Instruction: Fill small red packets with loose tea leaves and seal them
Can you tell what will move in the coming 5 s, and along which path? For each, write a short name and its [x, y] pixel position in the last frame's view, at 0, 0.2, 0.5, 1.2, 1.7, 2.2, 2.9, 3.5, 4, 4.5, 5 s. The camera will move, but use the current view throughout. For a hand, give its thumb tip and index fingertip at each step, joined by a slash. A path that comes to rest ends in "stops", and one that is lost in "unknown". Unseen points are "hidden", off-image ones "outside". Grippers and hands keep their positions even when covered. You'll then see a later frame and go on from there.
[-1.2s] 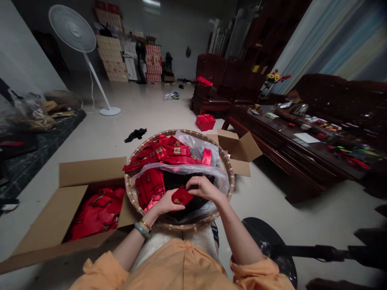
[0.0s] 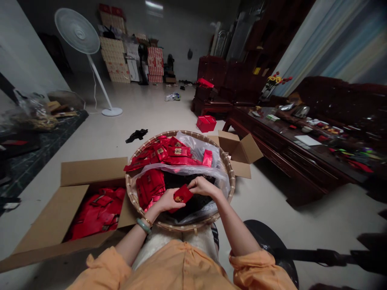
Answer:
small dark tea scoop: hidden hidden hidden hidden hidden hidden [204, 186] [189, 183] stops
left hand: [185, 205]/[184, 197] [185, 205]/[184, 197] [185, 204]/[184, 196] [187, 200]/[184, 192] [193, 203]/[188, 197] [189, 208]/[185, 200] [184, 191]/[181, 189] [189, 200]/[188, 195] [181, 186]/[188, 195] stops
right hand: [190, 192]/[188, 196] [191, 191]/[188, 193] [190, 188]/[190, 189] [185, 187]/[184, 183] [177, 182]/[185, 186] [179, 176]/[186, 183] [206, 192]/[210, 184] [190, 190]/[189, 184] stops

